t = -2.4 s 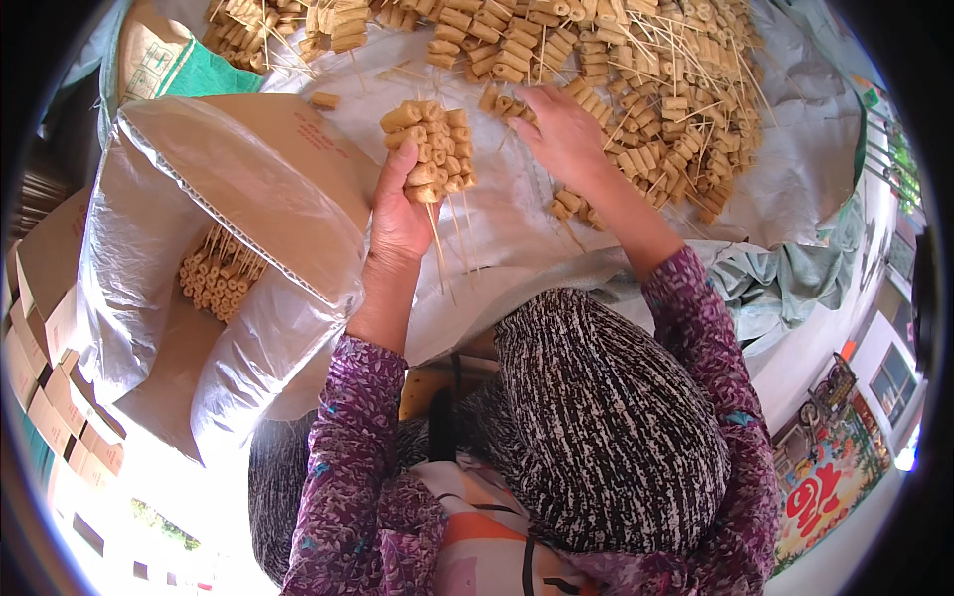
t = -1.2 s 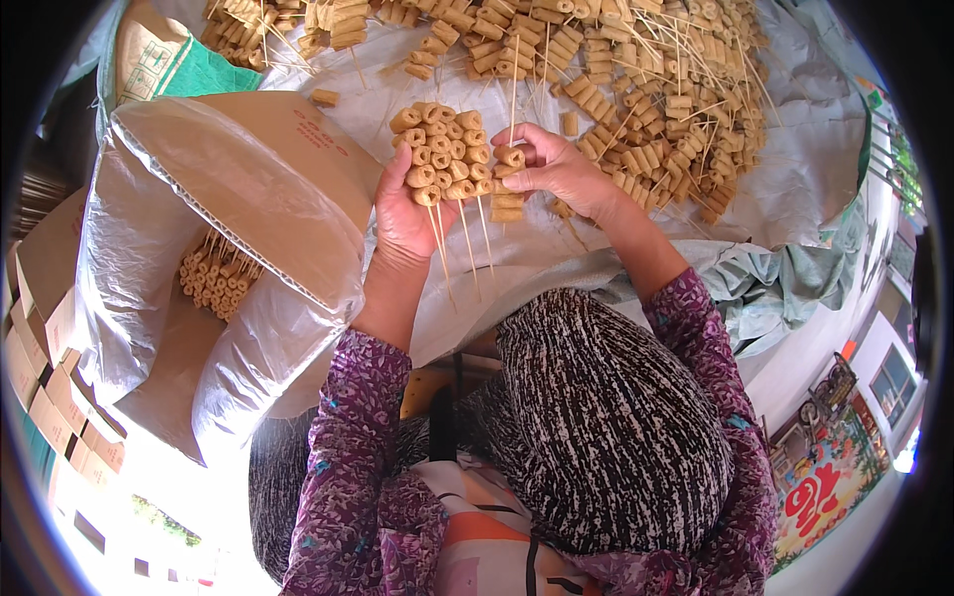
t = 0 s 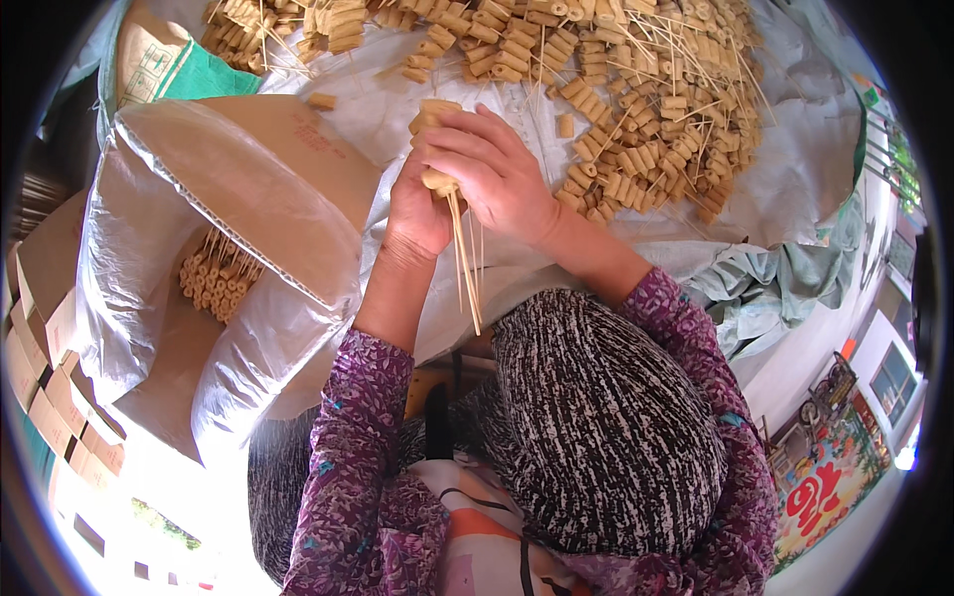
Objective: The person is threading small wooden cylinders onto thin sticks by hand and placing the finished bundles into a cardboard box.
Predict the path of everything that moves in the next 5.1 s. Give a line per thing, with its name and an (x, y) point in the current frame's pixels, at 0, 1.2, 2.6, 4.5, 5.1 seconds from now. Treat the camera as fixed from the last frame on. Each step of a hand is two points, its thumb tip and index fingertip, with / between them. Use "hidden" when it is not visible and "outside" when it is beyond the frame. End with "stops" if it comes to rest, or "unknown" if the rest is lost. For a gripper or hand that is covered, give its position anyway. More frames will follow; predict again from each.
bundle of skewered wooden cylinders: (438, 149) (443, 141) (121, 363) (262, 268) (263, 265)
left hand: (416, 137)/(450, 130) (411, 134)/(434, 113) (80, 474)/(128, 206) (289, 293)/(270, 242) (281, 286)/(263, 233)
right hand: (450, 169)/(433, 147) (491, 132)/(488, 100) (510, 122)/(480, 102) (478, 204)/(466, 193) (468, 209)/(457, 203)

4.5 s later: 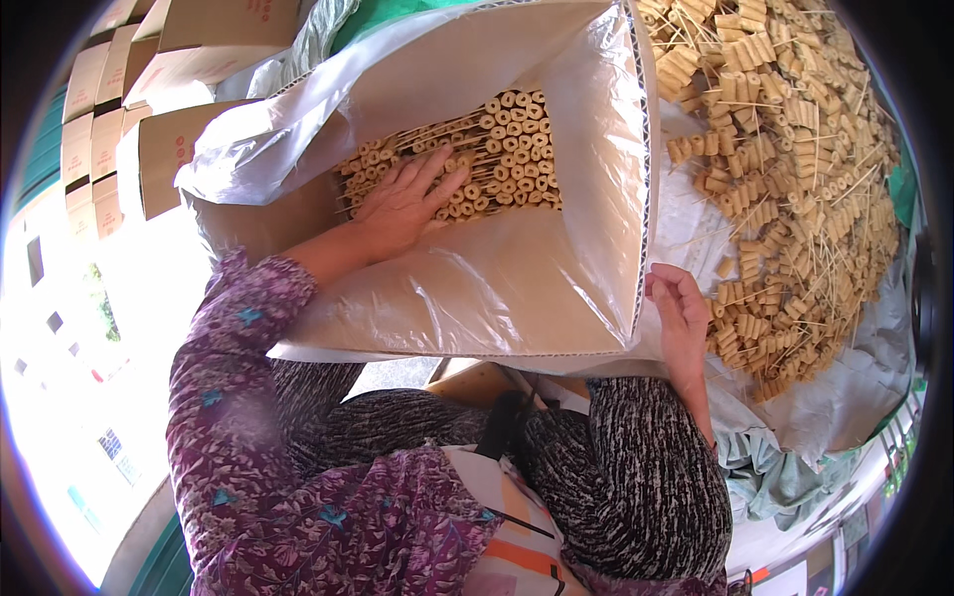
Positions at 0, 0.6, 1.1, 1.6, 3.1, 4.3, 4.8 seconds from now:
bundle of skewered wooden cylinders: hidden hidden hidden hidden (636, 230) (674, 260) (661, 283)
left hand: (439, 220)/(464, 168) (440, 210)/(469, 157) (390, 215)/(419, 140) (649, 316)/(668, 293) (643, 236)/(645, 229) (651, 294)/(664, 268) (675, 334)/(715, 325)
right hand: (658, 285)/(653, 270) (649, 283)/(641, 270) (667, 289)/(663, 277) (740, 262)/(756, 246) (737, 304)/(749, 282) (663, 266)/(681, 243) (673, 332)/(673, 292)

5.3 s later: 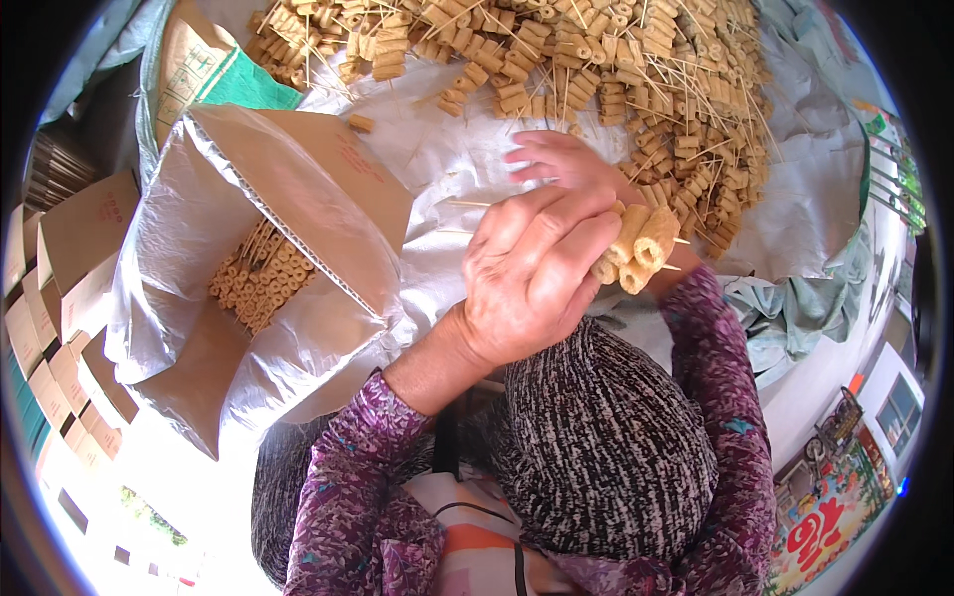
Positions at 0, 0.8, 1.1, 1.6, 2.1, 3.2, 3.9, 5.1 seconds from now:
bundle of skewered wooden cylinders: (632, 246) (474, 152) (474, 157) (458, 166) (461, 176) (475, 174) (465, 177) (491, 210)
left hand: (575, 238)/(611, 206) (481, 144)/(456, 110) (447, 140)/(469, 128) (458, 151)/(460, 141) (457, 162)/(463, 145) (472, 171)/(476, 146) (466, 166)/(467, 149) (456, 162)/(499, 154)
right hand: (540, 142)/(524, 140) (552, 163)/(534, 168) (489, 190)/(482, 204) (548, 108)/(551, 95) (527, 95)/(500, 64) (500, 148)/(481, 142) (509, 84)/(532, 74) (493, 181)/(471, 163)

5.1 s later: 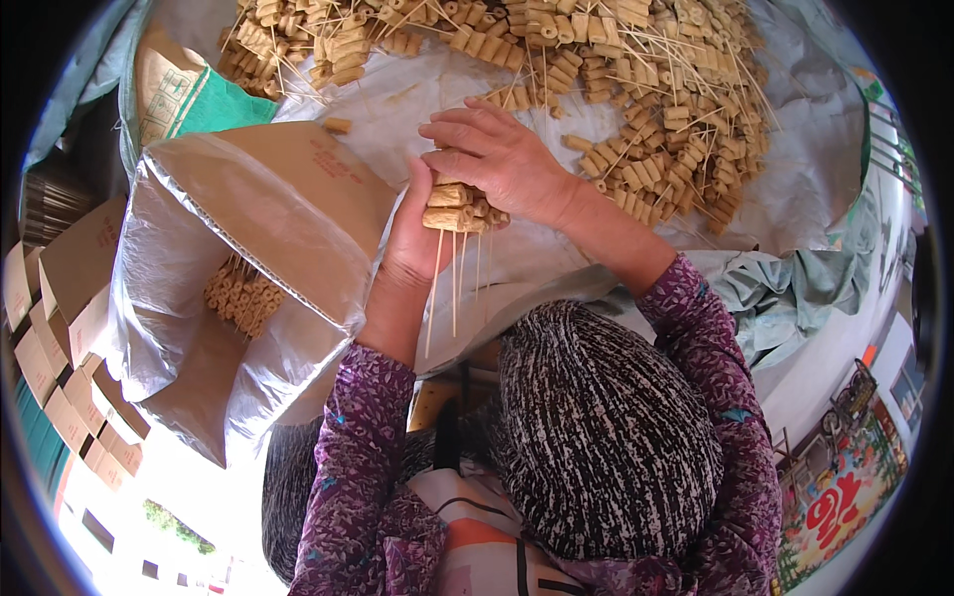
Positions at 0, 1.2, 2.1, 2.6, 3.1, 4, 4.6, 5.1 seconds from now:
bundle of skewered wooden cylinders: (461, 204) (134, 375) (233, 231) (251, 225) (253, 229) (254, 234) hidden hidden
left hand: (419, 160)/(465, 145) (220, 501)/(200, 298) (251, 259)/(258, 218) (260, 252)/(270, 212) (261, 267)/(257, 212) (251, 269)/(239, 235) (250, 276)/(238, 242) (249, 289)/(241, 280)
right hand: (458, 174)/(433, 159) (409, 195)/(388, 143) (351, 299)/(288, 267) (375, 294)/(298, 271) (368, 292)/(299, 269) stops

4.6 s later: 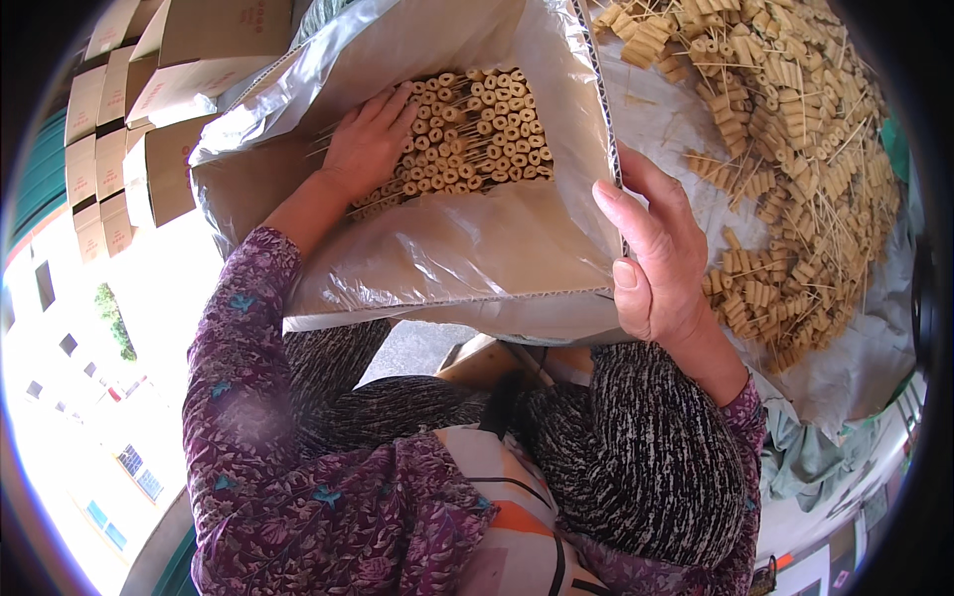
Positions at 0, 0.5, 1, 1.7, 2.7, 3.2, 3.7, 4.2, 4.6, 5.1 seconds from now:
left hand: (398, 142)/(413, 105) (385, 152)/(377, 140) (404, 152)/(395, 143) (428, 165)/(434, 122) (459, 129)/(467, 116) (451, 132)/(469, 121) (452, 139)/(450, 135) (456, 136)/(453, 128) (448, 136)/(454, 112) (425, 160)/(430, 112)
right hand: (616, 245)/(593, 183) (620, 248)/(600, 188) (623, 253)/(602, 189) (616, 254)/(596, 190) (624, 255)/(605, 189) (619, 260)/(600, 190) (614, 259)/(600, 187) (602, 257)/(593, 187) (599, 257)/(596, 183) (607, 250)/(607, 169)

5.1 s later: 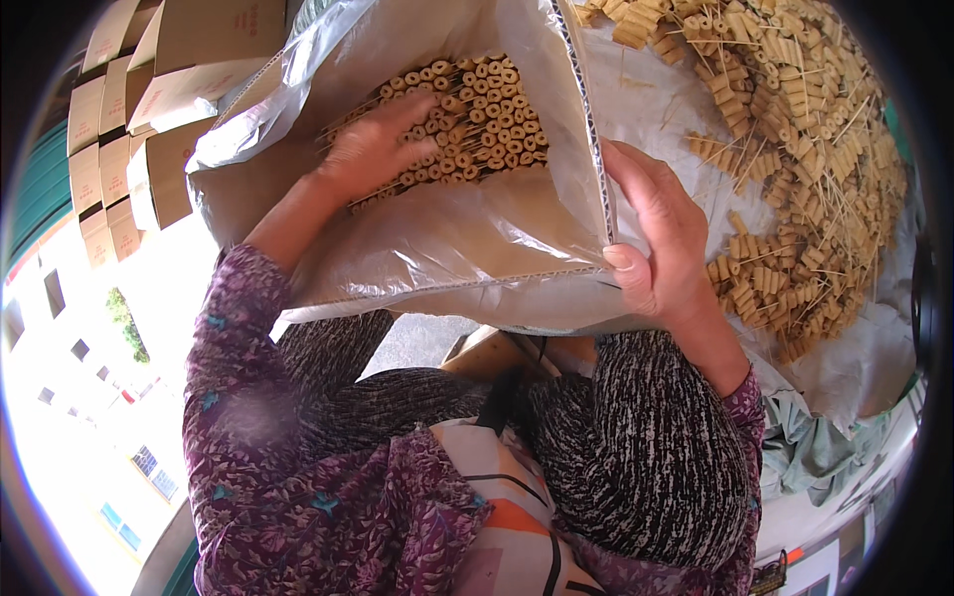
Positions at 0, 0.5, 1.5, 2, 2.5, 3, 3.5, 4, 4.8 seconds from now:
bundle of skewered wooden cylinders: hidden hidden (679, 206) (675, 213) (672, 201) (661, 205) (640, 202) (635, 201) (638, 183)
stick threaded with wooden cylinders: hidden hidden (743, 208) (759, 203) (759, 203) (759, 203) (719, 195) (730, 187) hidden
left hand: (426, 148)/(430, 101) (629, 363)/(670, 353) (651, 195)/(653, 175) (654, 196)/(655, 167) (665, 178)/(662, 160) (657, 181)/(658, 172) (636, 170)/(638, 170) (630, 168)/(631, 169) (642, 156)/(638, 149)
right hand: (605, 233)/(603, 149) (650, 248)/(647, 222) (739, 234)/(738, 211) (718, 241)/(731, 202) (688, 237)/(683, 224) (662, 225)/(666, 221) (727, 226)/(736, 224) (722, 237)/(722, 221) (664, 254)/(664, 228)

